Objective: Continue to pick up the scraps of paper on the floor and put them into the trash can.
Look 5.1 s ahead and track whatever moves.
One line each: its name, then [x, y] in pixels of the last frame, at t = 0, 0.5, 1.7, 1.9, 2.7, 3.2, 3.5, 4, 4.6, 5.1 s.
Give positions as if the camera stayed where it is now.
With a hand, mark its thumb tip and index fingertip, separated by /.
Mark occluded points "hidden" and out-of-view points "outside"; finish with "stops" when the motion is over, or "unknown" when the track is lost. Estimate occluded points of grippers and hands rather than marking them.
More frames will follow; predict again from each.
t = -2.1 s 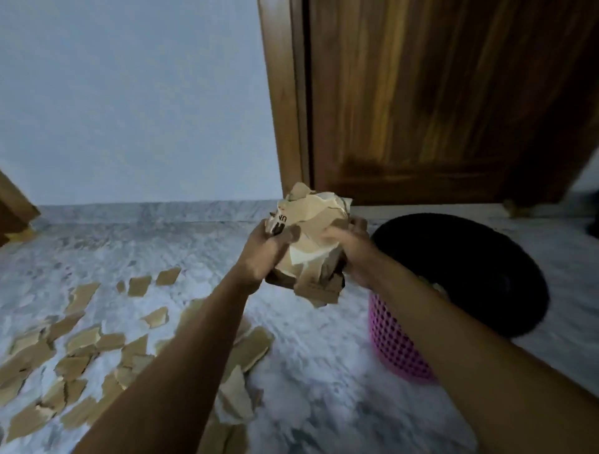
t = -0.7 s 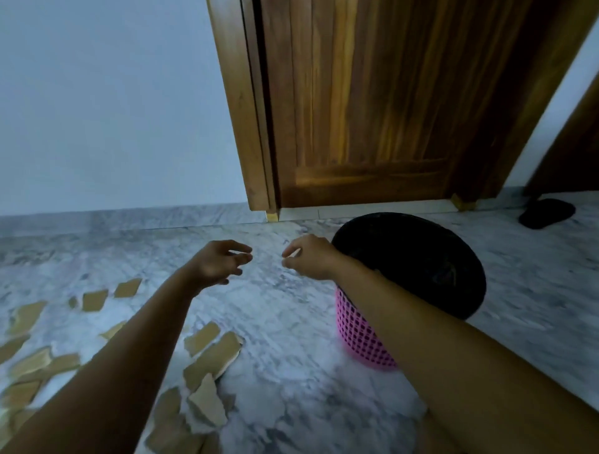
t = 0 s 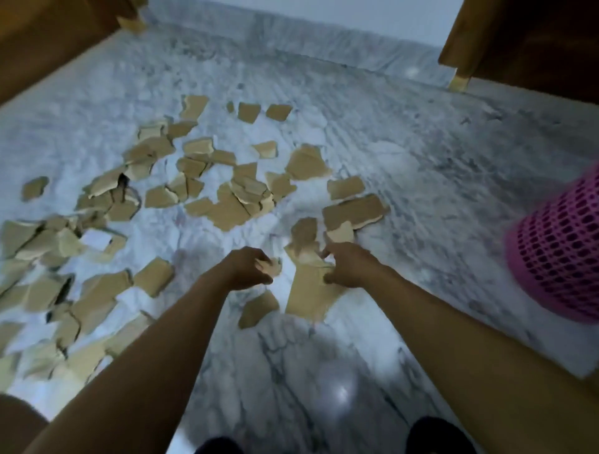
stack of flat cardboard scraps: [312, 292] [305, 304] [319, 278] [351, 237] [339, 245] [383, 234] [366, 227] [361, 231] [327, 246] [323, 249]
handful of brown cardboard scraps: [258, 308] [258, 311] [264, 275] [299, 273] [304, 281] [343, 303] [324, 289] [277, 277] stops
left hand: [272, 282]/[270, 267] [264, 316]/[252, 308] [269, 283]/[262, 282] [301, 285]/[295, 275] [309, 290]/[301, 280] [342, 303]/[346, 283] [322, 287]/[319, 265] [282, 283]/[273, 270] stops
right hand: [322, 280]/[325, 254] [296, 305]/[326, 273] [315, 279]/[329, 269] [348, 235]/[363, 228] [340, 242]/[357, 232] [379, 230]/[396, 224] [365, 224]/[381, 221] [360, 222]/[368, 225] [322, 258]/[359, 241] [319, 261]/[341, 253]

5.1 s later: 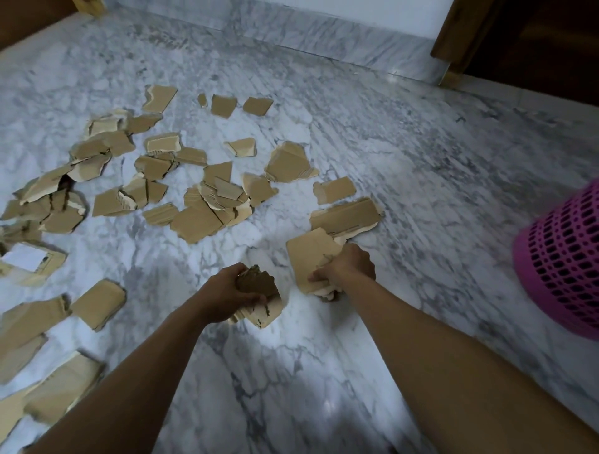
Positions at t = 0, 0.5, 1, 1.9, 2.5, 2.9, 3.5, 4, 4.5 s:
stack of flat cardboard scraps: [313, 259] [306, 260] [345, 219] [338, 231] [337, 230] [337, 231] [283, 193] [250, 207] [282, 179]
handful of brown cardboard scraps: [258, 296] [273, 276] [284, 240] [336, 195] [294, 175] [299, 183] [188, 205] [195, 236] [184, 205]
left hand: [265, 298]/[255, 284] [277, 283]/[268, 268] [290, 249]/[278, 240] [339, 191]/[337, 178] [304, 175]/[303, 160] [308, 189]/[304, 170] [195, 201]/[185, 189] [200, 229]/[200, 203] [188, 200]/[181, 193]
right hand: [308, 275]/[334, 264] [307, 277]/[330, 242] [361, 235]/[366, 205] [345, 242]/[354, 200] [344, 239]/[348, 208] [346, 240]/[351, 208] [289, 205]/[303, 186] [258, 216]/[257, 186] [284, 195]/[300, 184]

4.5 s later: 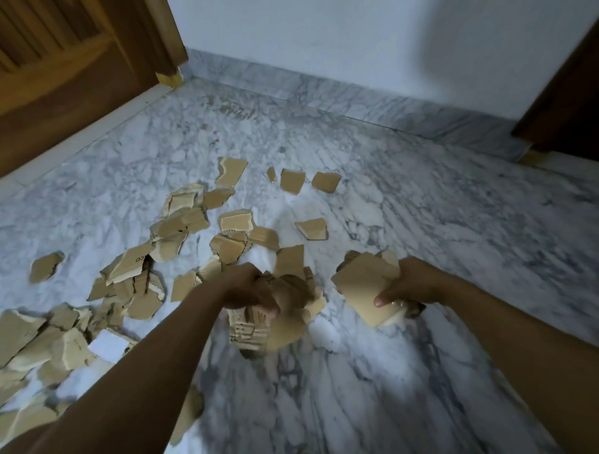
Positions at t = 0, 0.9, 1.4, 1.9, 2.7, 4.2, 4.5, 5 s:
stack of flat cardboard scraps: [371, 286] [325, 298] [299, 310] [439, 177] outside hidden hidden hidden
handful of brown cardboard scraps: [271, 314] [245, 275] [246, 274] [370, 191] outside hidden hidden hidden
bunch of torn cardboard pieces: hidden hidden hidden hidden hidden [238, 306] [238, 306] [239, 320]
handful of small cardboard scraps: hidden hidden hidden [301, 322] [301, 322] [301, 322] [286, 327] [282, 319]
left hand: [277, 310]/[266, 297] [252, 273]/[244, 250] [251, 267]/[229, 254] [373, 174]/[358, 180] outside [263, 221]/[260, 218] [245, 313]/[249, 289] [247, 318]/[236, 315]
right hand: [378, 310]/[388, 289] [334, 317]/[336, 291] [304, 325]/[309, 290] [433, 194]/[443, 182] outside [301, 259]/[309, 239] [276, 326]/[308, 288] [291, 316]/[294, 304]

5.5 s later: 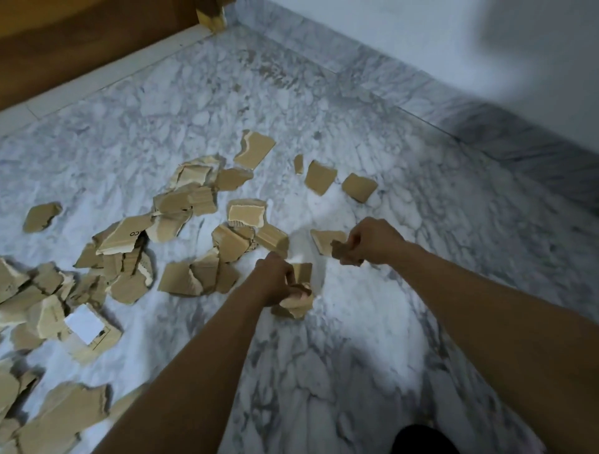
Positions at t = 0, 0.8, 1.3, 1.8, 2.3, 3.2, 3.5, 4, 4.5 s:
bunch of torn cardboard pieces: [295, 298] [282, 253] [278, 246] [271, 245] [262, 235] [251, 222] [251, 218] stops
handful of small cardboard scraps: [344, 252] [350, 212] [361, 189] [315, 174] [314, 180] [291, 165] [290, 160] [289, 168] [248, 145]
left hand: [307, 296]/[290, 289] [280, 250]/[273, 245] [286, 246]/[286, 237] [274, 239]/[283, 220] [279, 227]/[275, 227] [246, 222]/[242, 218] [247, 225]/[238, 208] [241, 215]/[234, 208] [242, 216]/[234, 208]
right hand: [340, 265]/[351, 260] [341, 216]/[352, 213] [350, 203]/[379, 179] [309, 183]/[331, 169] [307, 195]/[324, 173] [291, 165]/[299, 155] [286, 165]/[291, 155] [282, 182]/[292, 168] [249, 164]/[254, 143]

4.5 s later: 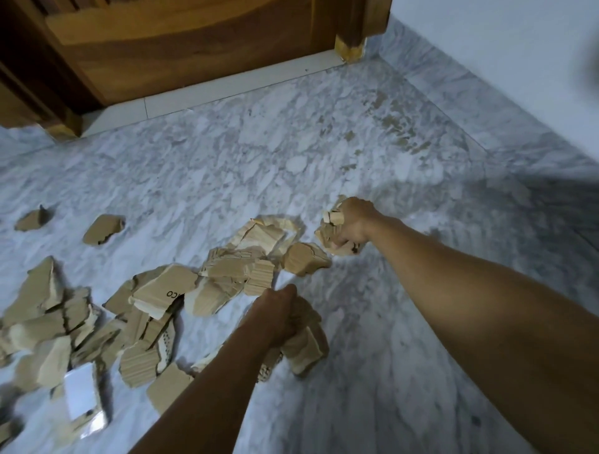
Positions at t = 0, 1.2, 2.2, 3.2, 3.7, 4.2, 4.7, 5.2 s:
bunch of torn cardboard pieces: [301, 335] [304, 335] [244, 279] [259, 217] [212, 187] [204, 123] [161, 59] [175, 96]
handful of small cardboard scraps: [337, 228] [304, 254] [321, 261] [323, 297] [285, 247] [272, 172] [306, 141] [292, 125]
left hand: [297, 317]/[292, 301] [295, 336]/[313, 290] [257, 286]/[239, 277] [268, 212]/[258, 194] [205, 178]/[211, 173] [167, 80]/[202, 81] [116, 6]/outside [125, 45]/[164, 53]
right hand: [330, 249]/[345, 219] [303, 273]/[322, 207] [319, 285]/[340, 256] [324, 314]/[337, 286] [277, 277]/[281, 252] [240, 173]/[240, 172] [298, 155]/[301, 147] [281, 135]/[283, 128]

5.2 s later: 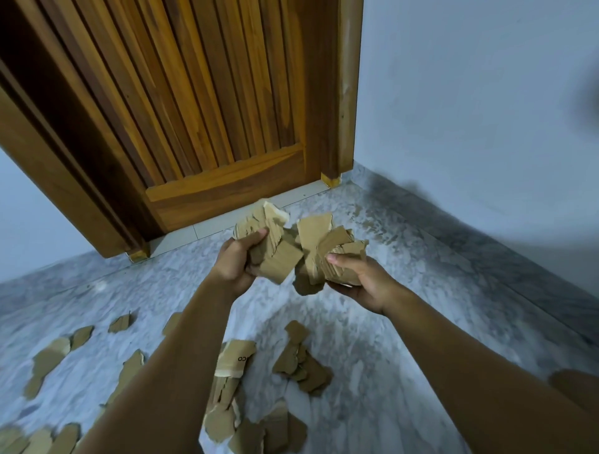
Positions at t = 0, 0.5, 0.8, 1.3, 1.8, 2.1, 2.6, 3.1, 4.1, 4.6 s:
bunch of torn cardboard pieces: [270, 242] [323, 267] [376, 273] outside hidden hidden hidden hidden hidden hidden
handful of small cardboard scraps: [329, 253] [356, 259] [397, 265] outside hidden hidden hidden hidden hidden hidden
left hand: [266, 232]/[273, 229] [316, 261]/[316, 260] [373, 263]/[359, 265] outside unknown
right hand: [327, 258]/[325, 253] [347, 264]/[351, 252] [383, 278]/[391, 266] outside unknown

